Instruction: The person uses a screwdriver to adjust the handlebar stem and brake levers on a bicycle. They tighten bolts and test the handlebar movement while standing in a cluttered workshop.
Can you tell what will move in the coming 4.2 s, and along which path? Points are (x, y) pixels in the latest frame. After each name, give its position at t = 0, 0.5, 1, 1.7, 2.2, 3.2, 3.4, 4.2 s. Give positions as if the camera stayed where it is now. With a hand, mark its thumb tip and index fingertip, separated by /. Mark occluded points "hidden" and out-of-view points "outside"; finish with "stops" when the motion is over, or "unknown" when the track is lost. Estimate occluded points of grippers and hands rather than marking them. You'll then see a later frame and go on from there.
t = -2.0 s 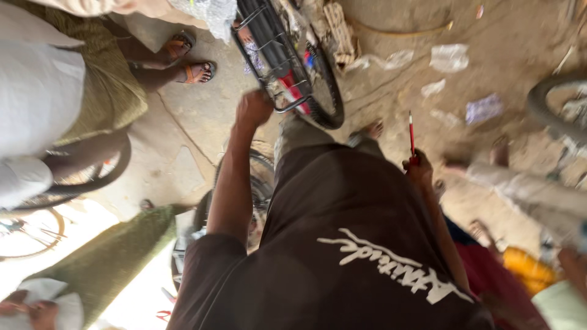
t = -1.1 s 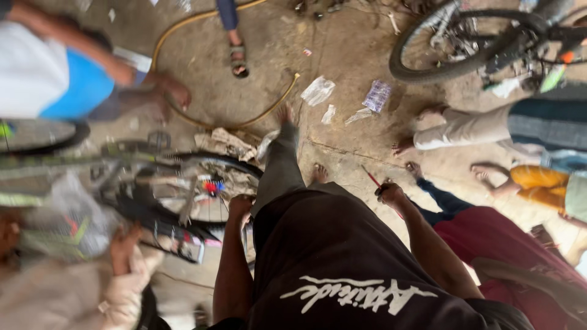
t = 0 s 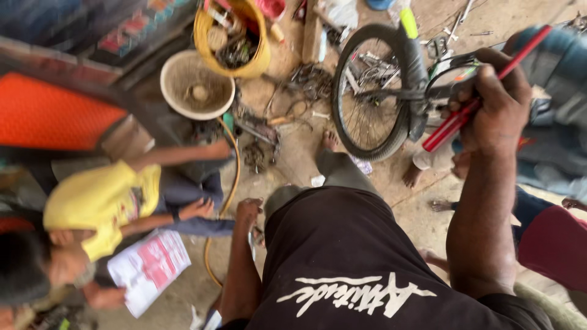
red-handled screwdriver: (479, 99) (414, 153) (457, 211) (384, 191) (327, 233) (482, 190) (562, 218) hidden
metal pliers: (253, 238) hidden hidden (277, 189) (315, 224) hidden hidden hidden
gray bicycle with neon green and orange accents: (449, 90) (449, 90) (436, 164) (408, 143) (408, 143) (429, 126) (462, 125) (478, 108)
left hand: (260, 194)/(258, 198) (261, 225)/(261, 229) (246, 202)/(244, 204) (278, 198)/(281, 196) (318, 181)/(331, 175) (263, 175)/(258, 166) (250, 170)/(246, 168) (228, 131)/(226, 135)
right hand: (484, 65)/(476, 51) (400, 150)/(401, 140) (444, 221)/(443, 212) (374, 203)/(371, 190) (316, 248)/(318, 230) (461, 205)/(470, 206) (532, 235)/(541, 232) (528, 212)/(526, 217)

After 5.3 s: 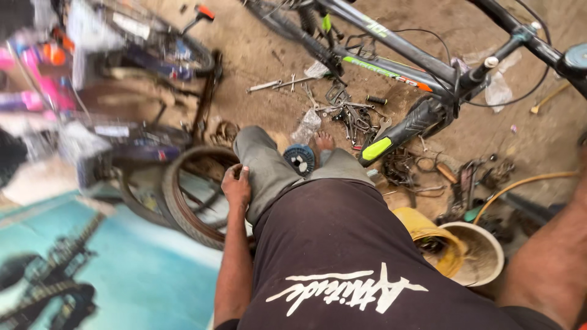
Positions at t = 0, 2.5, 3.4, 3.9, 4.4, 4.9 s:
red-handled screwdriver: hidden (253, 191) (303, 221) (378, 228) (405, 200) outside
metal pliers: hidden (268, 188) (312, 214) (400, 234) (461, 231) (375, 154)
gray bicycle with neon green and orange accents: hidden (410, 54) (430, 71) (505, 69) stops
left hand: (246, 167)/(240, 164) outside (476, 9)/outside (392, 178)/(393, 170) (401, 205)/(402, 194) (466, 4)/outside

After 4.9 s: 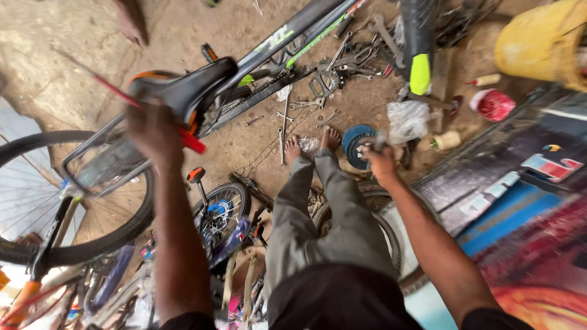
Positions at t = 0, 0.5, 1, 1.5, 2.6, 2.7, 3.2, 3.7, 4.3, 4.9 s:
red-handled screwdriver: (136, 103) hidden hidden hidden (285, 137) (282, 133) (277, 95) (358, 5) outside outside
metal pliers: (376, 147) (307, 94) (309, 97) hidden hidden hidden hidden outside outside outside
gray bicycle with neon green and orange accents: (275, 53) (275, 53) (275, 53) (275, 53) (275, 53) (275, 53) (275, 53) (275, 53) (275, 53) (217, 86)
black handlebar grip with green rings: (343, 27) (343, 27) (343, 27) (310, 41) (298, 213) (289, 207) (355, 271) hidden hidden hidden
black brake lever: hidden hidden (291, 89) hidden (295, 156) (296, 149) (329, 87) (389, 43) outside outside
left hand: (158, 105)/(151, 93) (104, 149)/(114, 158) (114, 139)/(120, 145) (116, 160)/(119, 163) (282, 140)/(300, 127) (284, 139)/(300, 125) (307, 111)/(306, 74) (447, 65)/outside outside outside
right hand: (364, 148)/(362, 145) (309, 105)/(314, 104) (306, 98)/(309, 99) (303, 63)/(309, 57) (310, 206)/(297, 179) (318, 199)/(303, 167) (341, 129)/(349, 107) (411, 47)/(433, 16) outside outside

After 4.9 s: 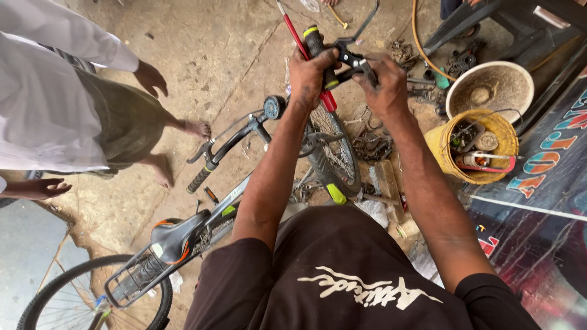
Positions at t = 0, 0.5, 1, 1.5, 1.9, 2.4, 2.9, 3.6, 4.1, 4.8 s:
red-handled screwdriver: (305, 53) (303, 52) (303, 53) (301, 52) (302, 51) (302, 47) (303, 48) (282, 65) (279, 63) (278, 76)
metal pliers: (369, 72) (386, 123) (369, 82) (391, 56) (371, 58) (380, 81) (355, 87) (361, 81) (391, 75) (380, 64)
gray bicycle with neon green and orange accents: (237, 194) (232, 201) (229, 206) (229, 207) (227, 207) (222, 216) (222, 215) (224, 206) (228, 197) (249, 195)
black handlebar grip with green rings: (321, 57) (317, 59) (317, 58) (315, 57) (315, 56) (313, 56) (314, 58) (296, 67) (295, 68) (294, 76)
left hand: (335, 51)/(324, 40) (335, 54)/(324, 43) (334, 53)/(321, 40) (331, 54)/(323, 42) (333, 53)/(323, 42) (327, 59)/(318, 48) (330, 59)/(324, 47) (308, 57)/(301, 43) (305, 61)/(296, 49) (301, 67)/(291, 57)
right hand: (355, 75)/(363, 69) (385, 101)/(382, 101) (371, 98)/(374, 69) (371, 77)/(376, 56) (356, 79)/(357, 72) (371, 92)/(370, 68) (358, 103)/(356, 86) (352, 102)/(358, 72) (375, 79)/(379, 67) (375, 89)/(377, 75)

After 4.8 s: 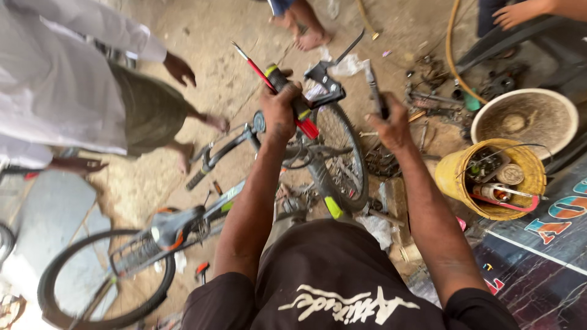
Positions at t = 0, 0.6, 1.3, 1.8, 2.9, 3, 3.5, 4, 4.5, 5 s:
red-handled screwdriver: (274, 89) (254, 118) (269, 126) (259, 118) (277, 121) (276, 114) (278, 111) (275, 113) (277, 117) (275, 120)
metal pliers: (376, 92) (446, 56) (363, 97) (504, 100) (452, 104) (455, 103) (406, 96) (358, 113) (388, 106) (356, 115)
gray bicycle with neon green and orange accents: (231, 197) (260, 182) (250, 192) (257, 182) (259, 177) (266, 171) (269, 168) (265, 173) stops
black handlebar grip with green rings: (288, 92) (259, 114) (268, 120) (264, 115) (283, 116) (283, 112) (285, 108) (281, 110) (283, 114) (281, 117)
left hand: (297, 84)/(290, 72) (260, 106)/(258, 98) (271, 113)/(271, 109) (267, 106)/(266, 99) (288, 109)/(286, 101) (287, 106)/(286, 97) (289, 102)/(287, 94) (286, 104)/(285, 95) (287, 108)/(286, 99) (285, 111)/(285, 100)
right hand: (368, 115)/(372, 102) (421, 60)/(435, 57) (398, 74)/(405, 66) (486, 85)/(476, 95) (411, 118)/(406, 109) (409, 120)/(413, 106) (365, 111)/(359, 117) (349, 127)/(342, 126) (349, 121)/(350, 111) (336, 132)/(341, 127)

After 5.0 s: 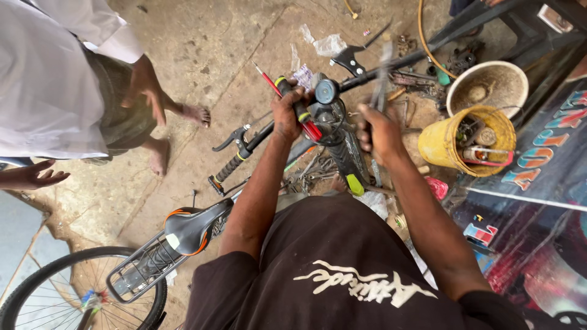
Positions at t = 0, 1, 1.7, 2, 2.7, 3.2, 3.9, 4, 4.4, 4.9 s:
red-handled screwdriver: (287, 103) (310, 115) (308, 132) (253, 81) (284, 72) (282, 68) (250, 82) (273, 109) (350, 119) (297, 126)
metal pliers: (381, 87) (333, 114) (324, 120) (257, 79) (278, 59) (279, 55) (248, 72) (278, 96) (364, 112) (504, 57)
gray bicycle with neon green and orange accents: (289, 160) (253, 177) (253, 177) (266, 155) (274, 134) (273, 132) (248, 157) (248, 164) stops
black handlebar grip with green rings: (293, 99) (320, 120) (372, 127) (413, 81) (426, 26) (418, 13) (411, 22) stops
left hand: (298, 93)/(294, 81) (326, 111)/(339, 103) (319, 125)/(330, 130) (262, 71)/(267, 90) (298, 64)/(283, 76) (294, 63)/(285, 71) (263, 74)/(265, 82) (282, 93)/(292, 95) (366, 117)/(369, 121) (300, 102)/(308, 98)
right hand: (361, 108)/(364, 102) (337, 139)/(343, 110) (369, 145)/(368, 122) (409, 116)/(396, 89) (433, 52)/(425, 30) (415, 47)/(410, 19) (425, 57)/(420, 62) (351, 137)/(342, 115) (354, 156)/(345, 132) (498, 68)/(486, 58)

